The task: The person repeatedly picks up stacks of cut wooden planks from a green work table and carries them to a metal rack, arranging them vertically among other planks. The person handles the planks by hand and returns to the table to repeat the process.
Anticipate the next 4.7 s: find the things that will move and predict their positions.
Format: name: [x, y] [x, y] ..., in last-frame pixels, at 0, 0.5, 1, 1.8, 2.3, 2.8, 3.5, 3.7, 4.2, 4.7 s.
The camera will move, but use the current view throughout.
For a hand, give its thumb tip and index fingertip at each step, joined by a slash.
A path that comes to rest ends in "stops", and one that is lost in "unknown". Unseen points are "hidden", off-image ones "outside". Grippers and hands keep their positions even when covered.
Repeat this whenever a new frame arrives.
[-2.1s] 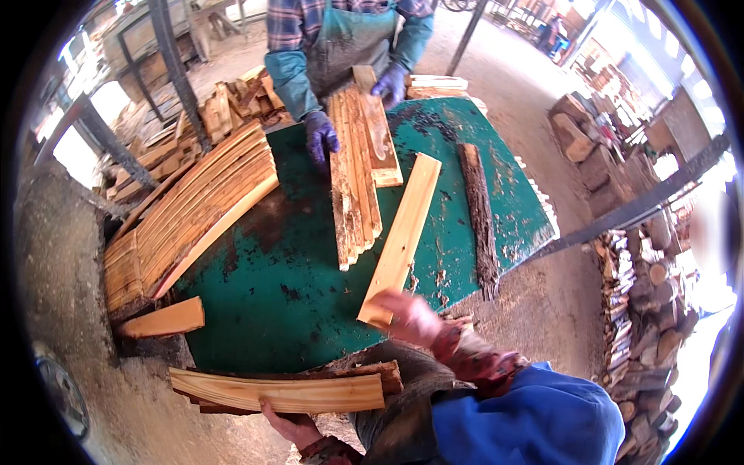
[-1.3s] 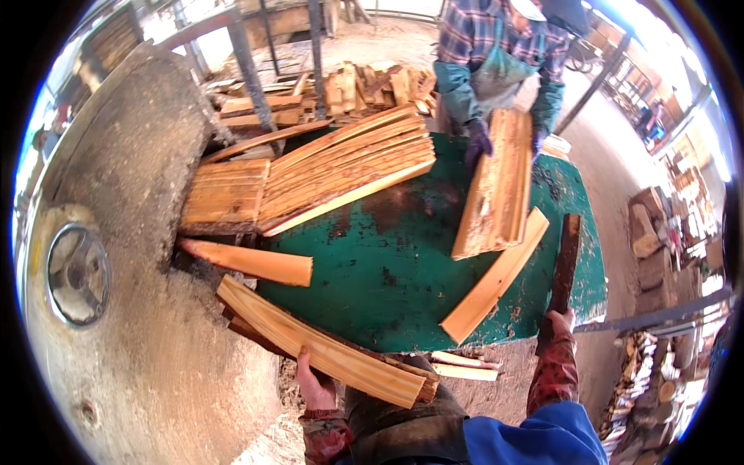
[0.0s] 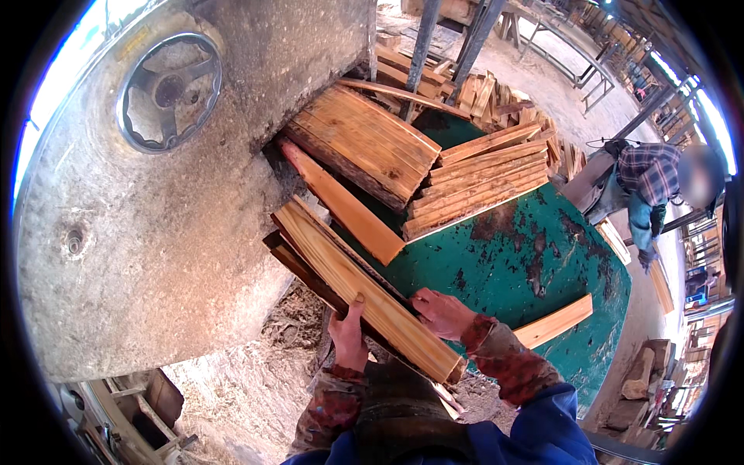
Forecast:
wide dark brown bark slab: [344, 167] [344, 167] [344, 167] [351, 200] [371, 207] [370, 270] [364, 255] [375, 269] [369, 268] [368, 278]
pale flat plank: hidden hidden [402, 97] [402, 97] [402, 97] [402, 97] [402, 97] [402, 97] [481, 265] [402, 262]
left hand: [360, 298]/[353, 294] [363, 301]/[356, 295] [372, 305]/[365, 299] [368, 301]/[363, 297] [368, 301]/[362, 297] [361, 304]/[358, 300] [362, 312]/[356, 305] [361, 312]/[355, 305] [367, 311]/[357, 303] [373, 314]/[366, 306]
right hand: [419, 317]/[417, 308] [367, 238]/[370, 212] [382, 246]/[381, 230] [416, 280]/[415, 255] [422, 267]/[424, 238] [451, 327]/[450, 301] [413, 354]/[411, 325] [483, 292]/[485, 251] [512, 274]/[504, 240] [447, 315]/[466, 284]

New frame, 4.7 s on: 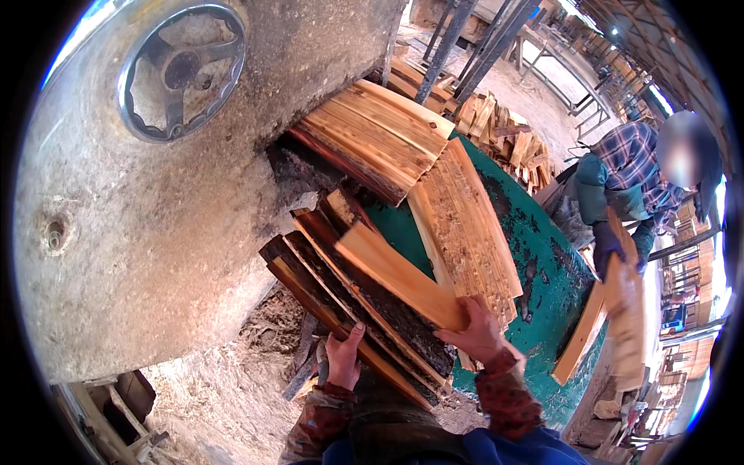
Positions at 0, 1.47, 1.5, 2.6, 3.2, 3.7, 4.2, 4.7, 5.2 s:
bundle of bark-edged planks: [355, 308] [364, 298] [363, 298] [359, 309] [363, 312] [343, 313] [345, 333] [399, 331] [454, 340]
glossy red bark slab: hidden [355, 169] [357, 170] [379, 269] [395, 285] [374, 293] [373, 316] [431, 330] [473, 346]
left hand: [361, 325]/[354, 316] [366, 326]/[355, 317] [366, 326]/[355, 318] [357, 328]/[354, 320] [337, 332]/[356, 326] [310, 332]/[322, 326] [305, 337]/[322, 330] [322, 339]/[351, 331] [398, 333]/[415, 338]
right hand: [438, 331]/[458, 301] [408, 214]/[409, 196] [411, 216]/[413, 199] [421, 298]/[427, 282] [417, 340]/[431, 317] [388, 360]/[406, 337] [370, 380]/[386, 351] [395, 408]/[417, 373] [401, 436]/[443, 412]

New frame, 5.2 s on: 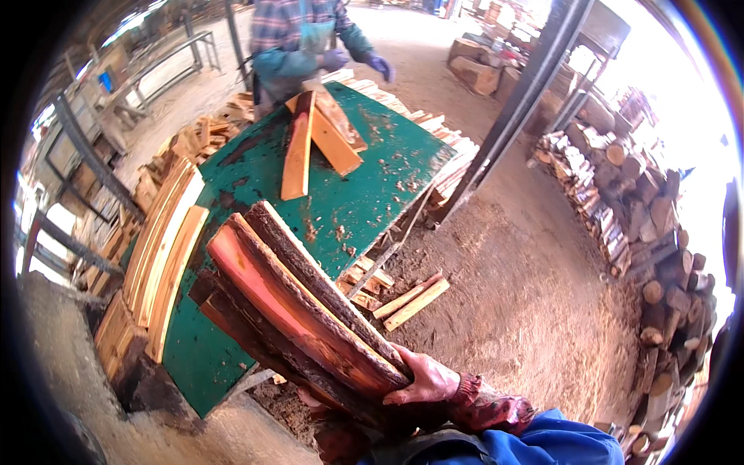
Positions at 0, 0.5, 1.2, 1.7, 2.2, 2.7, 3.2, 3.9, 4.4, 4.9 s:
bundle of bark-edged planks: [302, 320] [399, 256] [543, 214] [555, 186] [583, 173] [588, 158] [593, 150] [595, 177] [586, 171] [580, 177]
glossy red bark slab: [300, 312] [357, 265] [517, 216] [542, 185] [570, 177] [575, 166] [585, 168] [590, 197] [573, 188] [572, 197]
left hand: [294, 370]/[311, 344] [342, 301]/[365, 289] [486, 234]/[493, 238] [508, 199]/[512, 208] [549, 177]/[552, 188] [559, 160]/[562, 170] [567, 160]/[570, 168] [574, 191]/[572, 197] [578, 175]/[565, 171] [567, 195]/[562, 185]
right hand: [388, 399]/[383, 341] [426, 367]/[429, 312] [540, 293]/[535, 267] [559, 237]/[557, 227] [578, 208]/[575, 208] [587, 185]/[583, 188] [588, 173]/[587, 183] [589, 200]/[584, 210] [571, 194]/[575, 201] [565, 205]/[569, 208]

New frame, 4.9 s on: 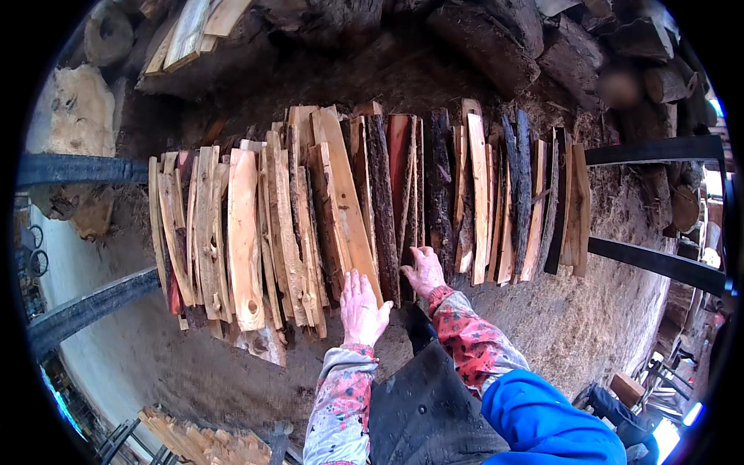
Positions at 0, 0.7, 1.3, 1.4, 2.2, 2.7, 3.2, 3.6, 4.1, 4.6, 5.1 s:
glossy red bark slab: [400, 186] [415, 183] [418, 185] [418, 184] [485, 195] [431, 314] [373, 406] [388, 414] [407, 410] [399, 421] [399, 447]
left hand: [389, 303]/[359, 276] [411, 305]/[410, 282] [411, 304]/[412, 284] [408, 307]/[409, 286] [406, 312]/[397, 301] [424, 416]/[425, 382] outside/[405, 460] [424, 437]/[429, 432] [432, 413]/[435, 403] [428, 425]/[434, 417] [420, 456]/[422, 446]
right hand: [405, 265]/[416, 242] [410, 212]/[423, 193] [408, 195]/[423, 200] [408, 194]/[424, 196] [503, 179]/[501, 174] [426, 224]/[428, 227] [366, 358]/[367, 357] [407, 402]/[411, 403] [423, 411]/[432, 404] [419, 424]/[421, 416] [407, 448]/[408, 442]

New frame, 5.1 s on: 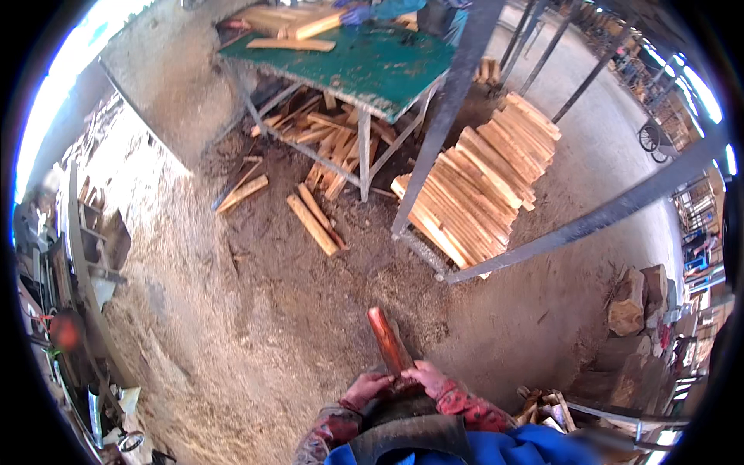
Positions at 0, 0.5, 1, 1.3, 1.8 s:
glossy red bark slab: [392, 346] [355, 278] [321, 310] [291, 285] [315, 129]
left hand: [391, 380]/[393, 385] [307, 386]/[311, 389] [275, 349]/[277, 354] [262, 312]/[266, 317] [250, 308]/[255, 313]
right hand: [404, 375]/[401, 374] [378, 307]/[375, 305] [331, 320]/[334, 324] [307, 291]/[310, 297] [323, 143]/[323, 149]

